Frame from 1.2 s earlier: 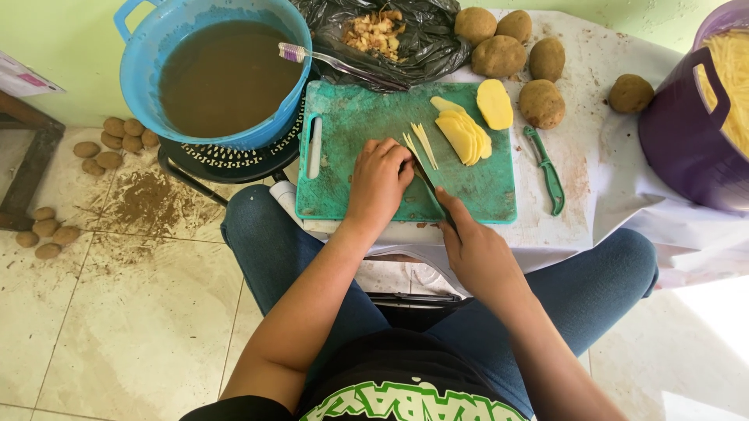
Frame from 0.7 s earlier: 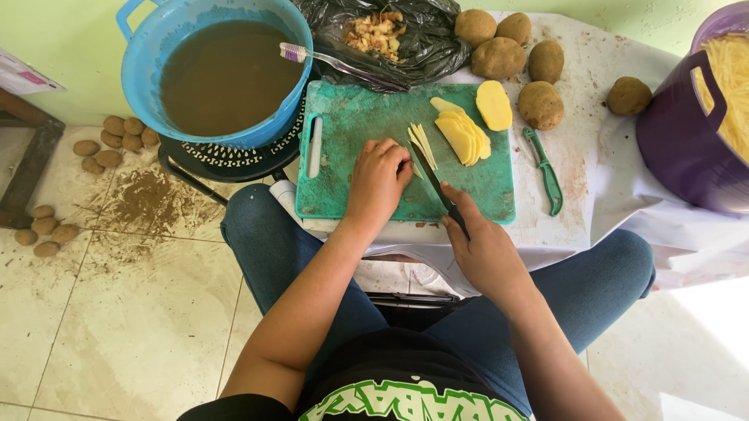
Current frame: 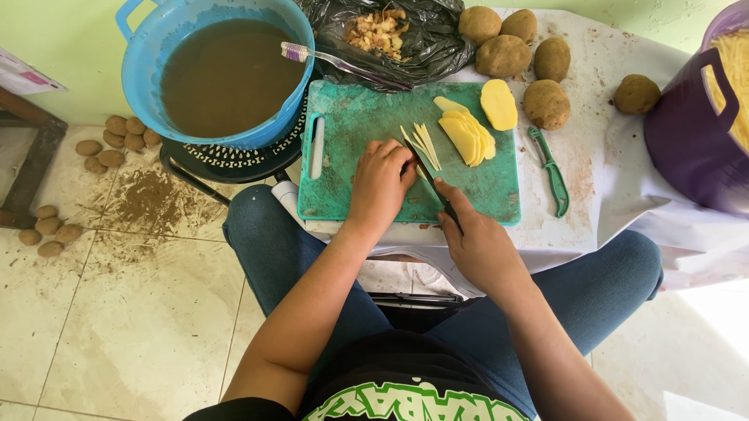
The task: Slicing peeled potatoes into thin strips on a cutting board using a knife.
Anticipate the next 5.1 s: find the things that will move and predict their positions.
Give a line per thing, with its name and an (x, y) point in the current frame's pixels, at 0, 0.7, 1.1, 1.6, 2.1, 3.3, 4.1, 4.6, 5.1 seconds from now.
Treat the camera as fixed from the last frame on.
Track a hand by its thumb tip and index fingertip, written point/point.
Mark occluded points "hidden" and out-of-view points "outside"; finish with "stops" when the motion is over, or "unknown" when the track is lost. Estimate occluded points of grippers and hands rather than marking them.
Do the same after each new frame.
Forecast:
dark-handled kitchen knife: (437, 189) (438, 187) (437, 190) (446, 205) (437, 190) (433, 190) (438, 195) stops
right hand: (445, 215)/(436, 185) (449, 217)/(442, 186) (447, 219)/(439, 189) (458, 237)/(450, 205) (446, 218)/(438, 187) (444, 218)/(435, 187) (448, 224)/(441, 194) stops

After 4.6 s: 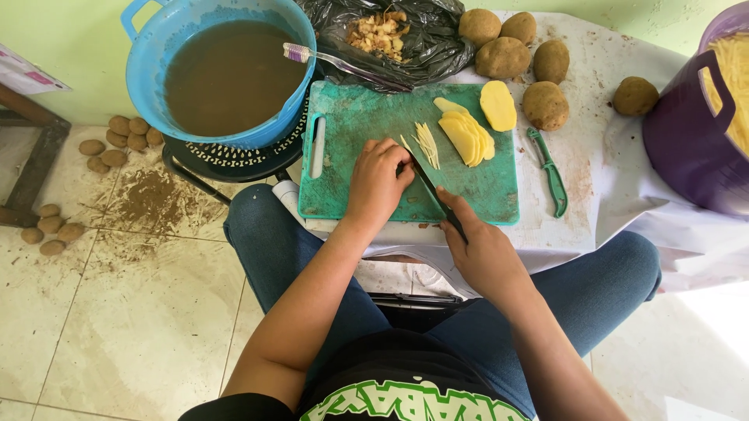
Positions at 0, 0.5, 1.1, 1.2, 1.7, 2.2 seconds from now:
dark-handled kitchen knife: (438, 196) (439, 197) (437, 198) (446, 195) (444, 200) (456, 194)
left hand: (408, 167)/(406, 169) (408, 167)/(406, 169) (406, 166)/(404, 170) (406, 166)/(404, 169) (402, 158)/(401, 159) (447, 195)/(446, 162)
right hand: (449, 226)/(441, 195) (447, 224)/(441, 194) (446, 224)/(439, 192) (453, 223)/(447, 191) (451, 225)/(445, 194) (461, 231)/(456, 201)

